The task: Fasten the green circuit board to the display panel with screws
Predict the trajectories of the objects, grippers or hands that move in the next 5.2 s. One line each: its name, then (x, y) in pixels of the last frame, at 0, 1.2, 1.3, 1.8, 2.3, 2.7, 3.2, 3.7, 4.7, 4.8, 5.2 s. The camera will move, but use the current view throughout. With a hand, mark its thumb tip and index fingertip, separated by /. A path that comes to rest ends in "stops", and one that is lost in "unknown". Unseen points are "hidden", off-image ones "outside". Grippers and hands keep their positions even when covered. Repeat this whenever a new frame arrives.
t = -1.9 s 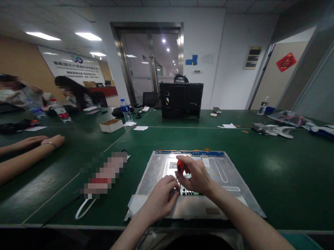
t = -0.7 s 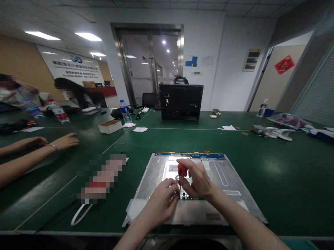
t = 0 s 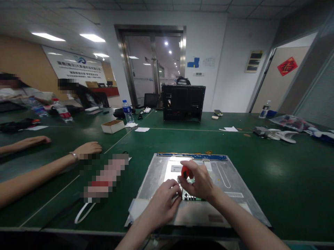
red and black screwdriver: (185, 174) (186, 170) (187, 171) (187, 169) (189, 170) (187, 166) (190, 171) (190, 171) stops
right hand: (181, 176)/(179, 165) (186, 175)/(180, 161) (186, 174)/(181, 161) (185, 174)/(182, 159) (184, 172)/(183, 161) (187, 172)/(181, 156) (185, 177)/(185, 160) (185, 176)/(184, 160) (188, 175)/(184, 156) (188, 174)/(184, 157) (185, 178)/(183, 160)

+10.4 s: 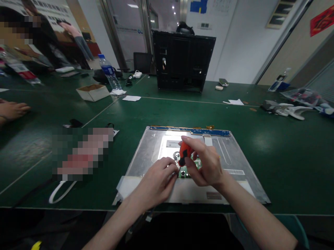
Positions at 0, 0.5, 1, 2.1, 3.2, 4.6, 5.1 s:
right hand: (187, 161)/(182, 139) (180, 162)/(181, 141) (182, 161)/(181, 143) (186, 162)/(180, 144) (182, 160)/(181, 144) (181, 158)/(179, 145) (179, 163)/(180, 146)

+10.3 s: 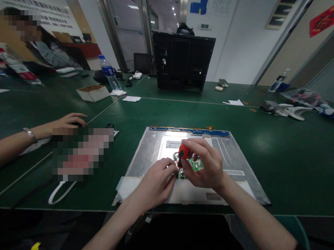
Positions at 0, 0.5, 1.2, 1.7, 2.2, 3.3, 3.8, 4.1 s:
right hand: (186, 159)/(181, 144) (181, 162)/(181, 148) (179, 163)/(182, 148) (183, 160)/(182, 145) (180, 163)/(185, 148) (186, 161)/(182, 143) (179, 162)/(178, 146) (184, 162)/(181, 142)

